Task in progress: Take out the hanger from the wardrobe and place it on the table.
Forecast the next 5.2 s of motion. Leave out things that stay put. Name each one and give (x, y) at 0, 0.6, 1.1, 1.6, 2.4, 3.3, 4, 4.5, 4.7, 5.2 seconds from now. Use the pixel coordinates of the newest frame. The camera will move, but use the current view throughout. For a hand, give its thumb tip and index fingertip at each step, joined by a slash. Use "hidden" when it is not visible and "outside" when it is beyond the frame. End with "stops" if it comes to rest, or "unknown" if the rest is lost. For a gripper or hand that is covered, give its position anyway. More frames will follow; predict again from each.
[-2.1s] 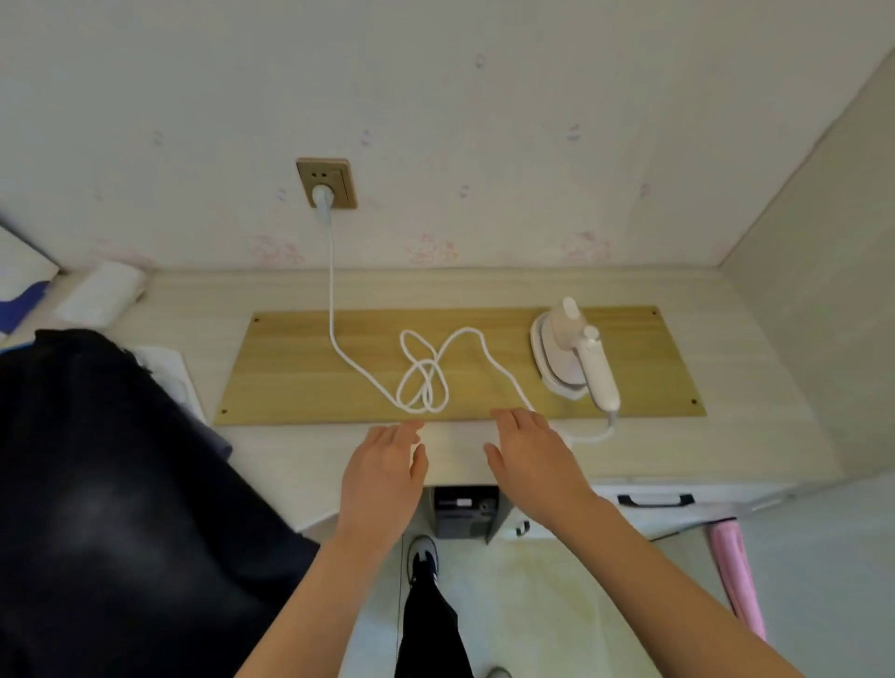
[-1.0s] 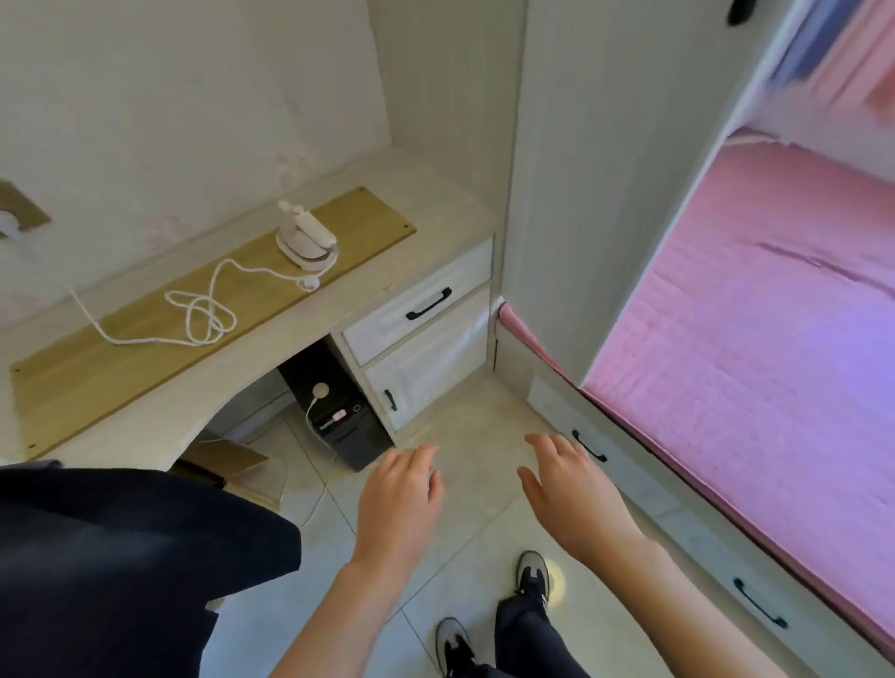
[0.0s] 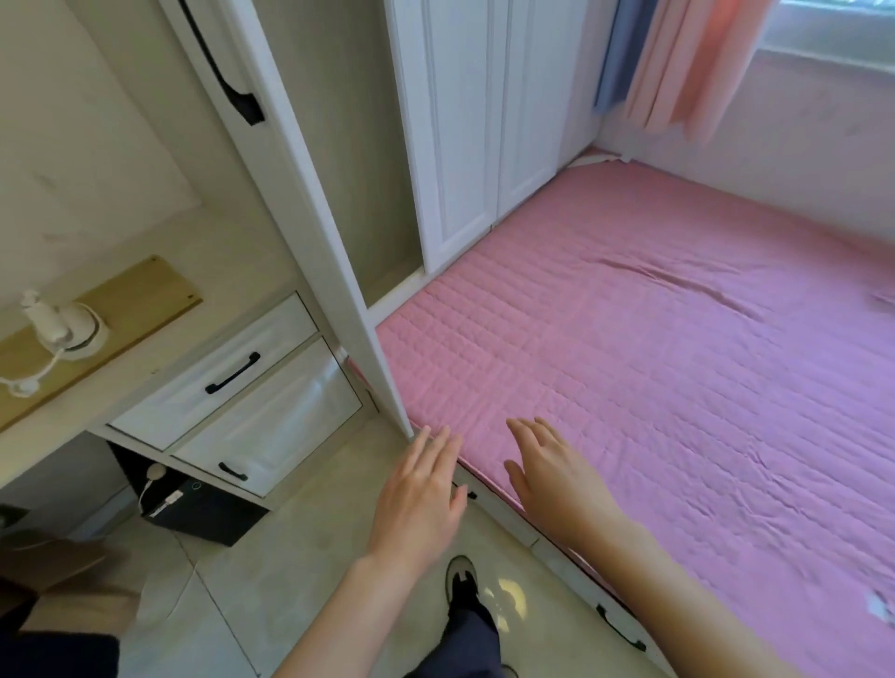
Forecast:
left hand: (468, 476)/(460, 422) (460, 284)/(448, 253) (404, 212)/(386, 190) (311, 86)/(287, 63) outside outside outside outside outside outside
right hand: (506, 454)/(509, 412) (488, 275)/(489, 256) (457, 180)/(449, 172) (367, 67)/(356, 62) outside outside outside outside outside outside

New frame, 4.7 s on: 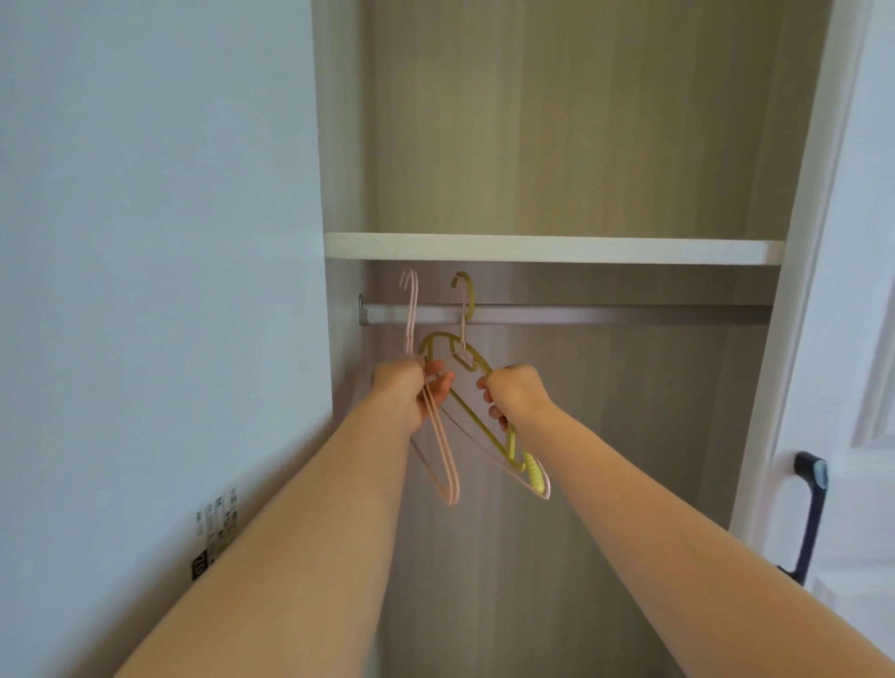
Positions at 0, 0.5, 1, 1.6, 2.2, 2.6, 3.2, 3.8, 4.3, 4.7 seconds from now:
bunch of pink and yellow-green hangers: (456, 397) (505, 439) outside outside outside hidden hidden hidden hidden hidden
left hand: (420, 368)/(431, 367) (467, 405)/(477, 406) outside outside outside unknown
right hand: (491, 386)/(481, 388) (541, 417)/(541, 427) (689, 666)/outside outside unknown

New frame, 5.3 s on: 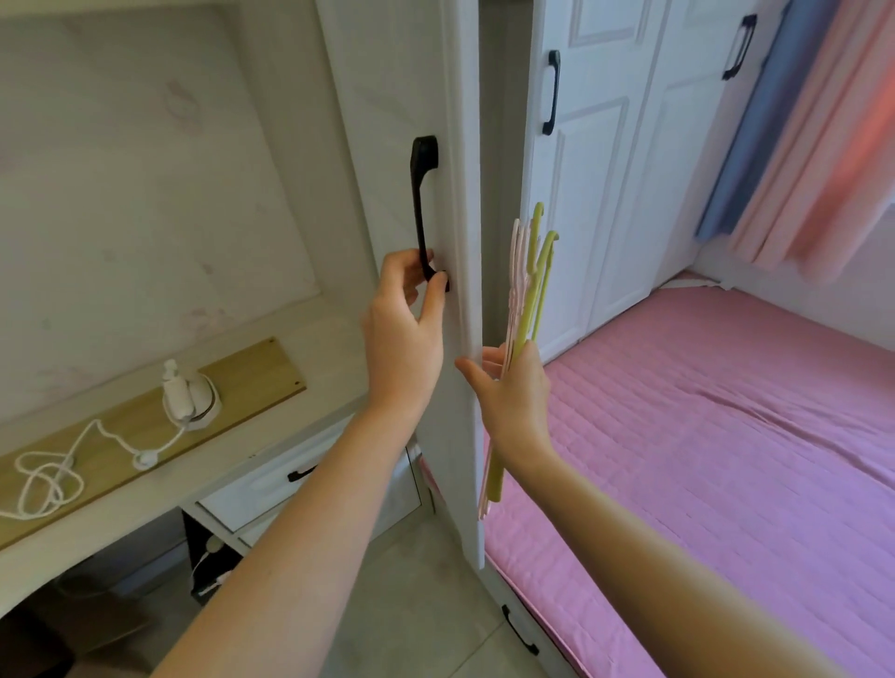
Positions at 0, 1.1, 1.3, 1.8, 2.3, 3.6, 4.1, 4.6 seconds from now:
bunch of pink and yellow-green hangers: (517, 350) (621, 269) (621, 249) (606, 212) (565, 178) (558, 175) (599, 232) (569, 312)
white wardrobe door with black handle: (413, 231) (478, 169) (474, 164) (455, 145) (423, 145) (410, 142) (406, 306) (406, 306)
left hand: (437, 273)/(430, 259) (573, 252)/(556, 197) (561, 248)/(566, 182) (512, 198)/(536, 148) (489, 185)/(506, 141) (483, 187)/(493, 145) (594, 185)/(579, 172) (563, 249)/(566, 255)
right hand: (459, 354)/(487, 351) (585, 270)/(600, 278) (589, 250)/(601, 258) (582, 219)/(591, 222) (528, 183)/(545, 180) (532, 174)/(538, 176) (588, 228)/(577, 244) (557, 322)/(553, 342)

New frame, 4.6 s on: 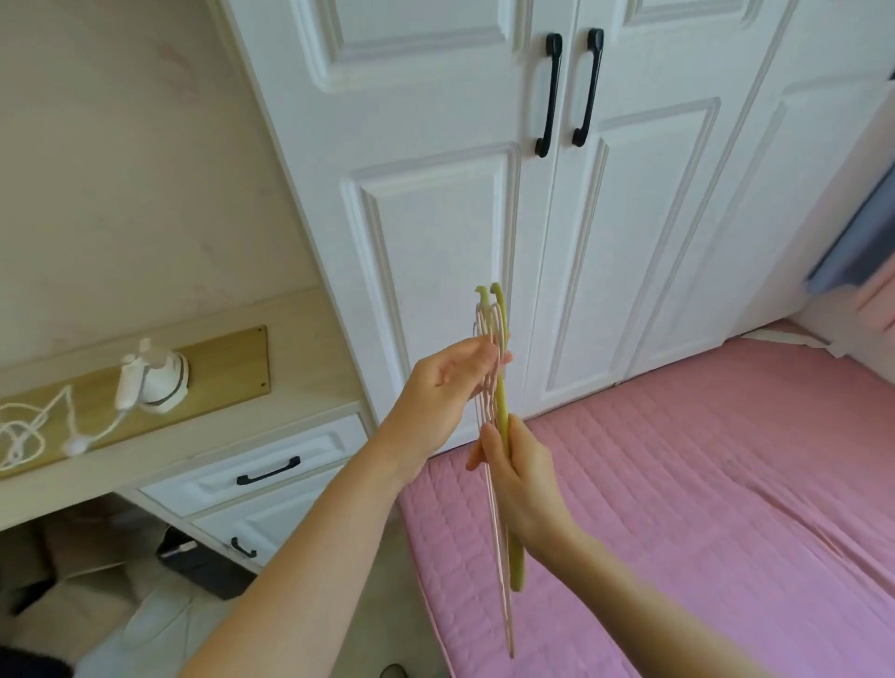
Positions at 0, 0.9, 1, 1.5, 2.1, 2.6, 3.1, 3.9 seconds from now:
bunch of pink and yellow-green hangers: (498, 426) (159, 477) (143, 462) (176, 365) (227, 311) (262, 318) (278, 331) (293, 340)
left hand: (493, 344)/(512, 344) (116, 395)/(139, 397) (100, 376)/(126, 384) (138, 296)/(158, 298) (183, 277)/(196, 281) (213, 315)/(214, 312) (229, 341)/(229, 338) (237, 361)/(232, 355)
right hand: (490, 429)/(478, 455) (162, 473)/(157, 499) (146, 458)/(137, 484) (184, 353)/(176, 378) (239, 333)/(232, 341) (266, 337)/(275, 348) (278, 356)/(284, 364) (295, 376)/(299, 369)

